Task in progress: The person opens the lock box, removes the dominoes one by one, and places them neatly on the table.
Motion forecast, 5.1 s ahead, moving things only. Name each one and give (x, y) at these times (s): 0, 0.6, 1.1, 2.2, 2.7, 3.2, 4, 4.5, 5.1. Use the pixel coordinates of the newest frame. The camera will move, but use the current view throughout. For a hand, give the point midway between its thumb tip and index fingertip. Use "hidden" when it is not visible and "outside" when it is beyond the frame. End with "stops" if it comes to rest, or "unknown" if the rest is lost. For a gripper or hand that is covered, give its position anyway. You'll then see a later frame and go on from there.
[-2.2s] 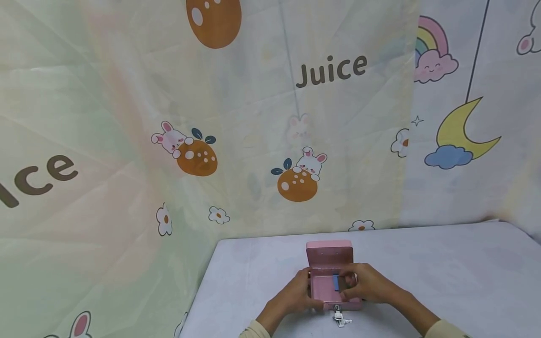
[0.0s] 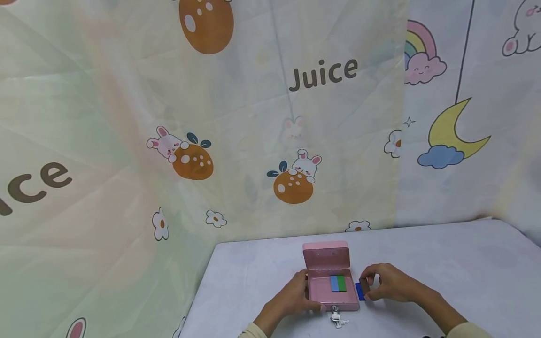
right hand: (366, 292) (369, 293) (371, 295) (373, 297) (372, 297) (368, 292) (343, 286) (341, 288) (334, 291)

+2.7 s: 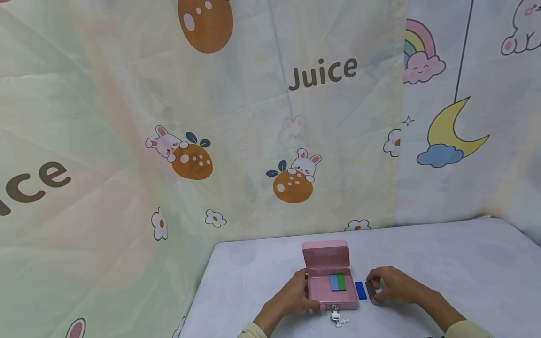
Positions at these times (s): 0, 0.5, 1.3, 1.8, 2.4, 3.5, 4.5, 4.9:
green domino: (341, 282) (341, 282) (341, 282) (340, 282) (333, 285) (322, 288) stops
light blue domino: (334, 283) (334, 283) (334, 283) (334, 283) (326, 286) (316, 289) stops
right hand: (372, 295) (368, 290) (343, 285) (341, 287) (334, 290) (317, 293) stops

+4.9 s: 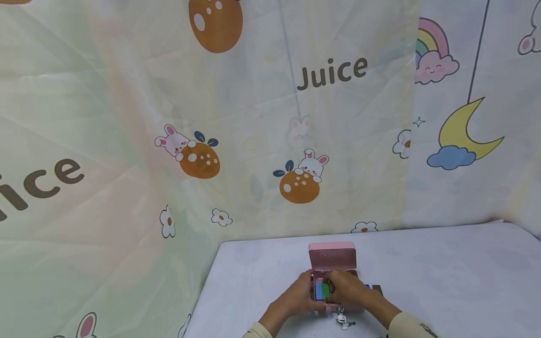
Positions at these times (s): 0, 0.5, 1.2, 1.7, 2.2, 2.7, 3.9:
green domino: (325, 291) (320, 289) (318, 289) (320, 288) (326, 289) (329, 289) (341, 287)
right hand: (327, 296) (322, 293) (319, 293) (323, 295) (326, 297) (328, 297) (342, 294)

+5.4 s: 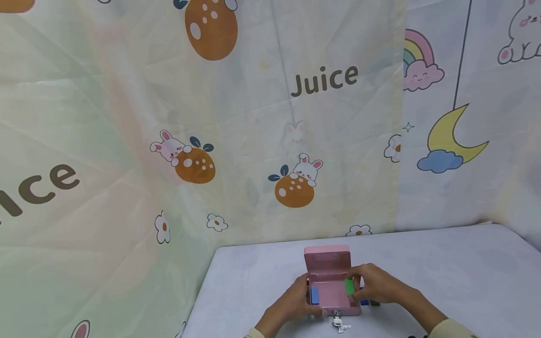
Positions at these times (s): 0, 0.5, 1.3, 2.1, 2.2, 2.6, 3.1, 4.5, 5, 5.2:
green domino: (350, 286) (356, 287) (363, 287) (369, 288) (370, 289) (372, 290) (378, 290) (384, 294) stops
right hand: (350, 293) (357, 294) (364, 294) (370, 295) (371, 296) (374, 296) (379, 296) (385, 300) (380, 296) (374, 293)

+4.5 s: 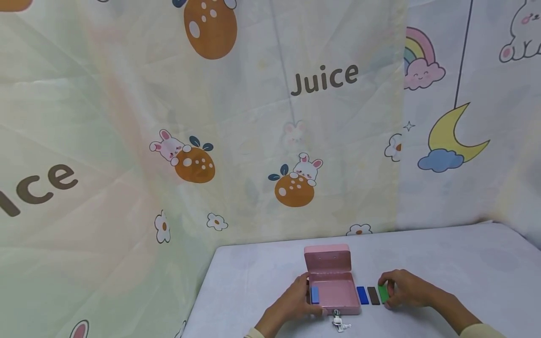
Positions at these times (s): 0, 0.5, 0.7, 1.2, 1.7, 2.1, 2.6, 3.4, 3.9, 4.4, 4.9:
right hand: (385, 300) (380, 296) (374, 293) (350, 289) (327, 292) (319, 297) (315, 296) (315, 298) (314, 299) (317, 300) (321, 298)

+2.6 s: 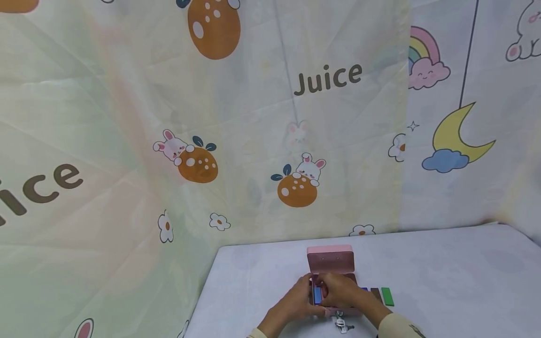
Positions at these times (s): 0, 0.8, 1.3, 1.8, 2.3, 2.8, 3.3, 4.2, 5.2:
light blue domino: (318, 295) (317, 295) (318, 296) (319, 295) (324, 293) (327, 291) (332, 291) (339, 287) (352, 287)
right hand: (318, 297) (317, 299) (317, 300) (320, 300) (324, 299) (327, 298) (333, 298) (340, 293) (353, 292)

